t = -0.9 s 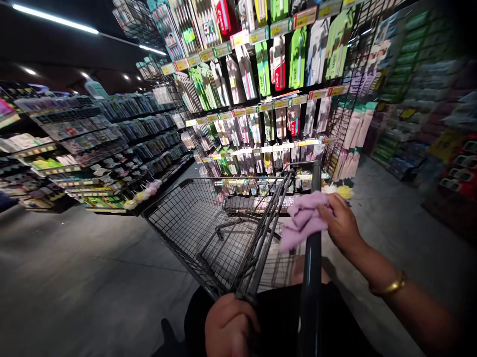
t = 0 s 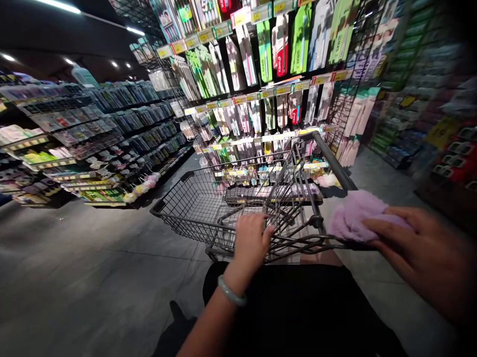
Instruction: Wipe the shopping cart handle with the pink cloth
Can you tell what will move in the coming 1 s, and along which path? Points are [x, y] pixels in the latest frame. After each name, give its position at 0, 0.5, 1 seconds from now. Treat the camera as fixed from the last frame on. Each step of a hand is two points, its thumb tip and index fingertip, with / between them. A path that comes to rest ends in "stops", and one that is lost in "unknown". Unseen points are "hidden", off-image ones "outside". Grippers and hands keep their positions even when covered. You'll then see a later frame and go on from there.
pink cloth: [359, 216] [318, 220] [336, 204]
black wire shopping cart: [250, 206] [260, 202] [271, 202]
left hand: [275, 226]/[272, 220] [285, 228]/[276, 230] [266, 215]/[261, 221]
right hand: [372, 244]/[361, 225] [313, 245]/[304, 236] [311, 213]/[312, 207]

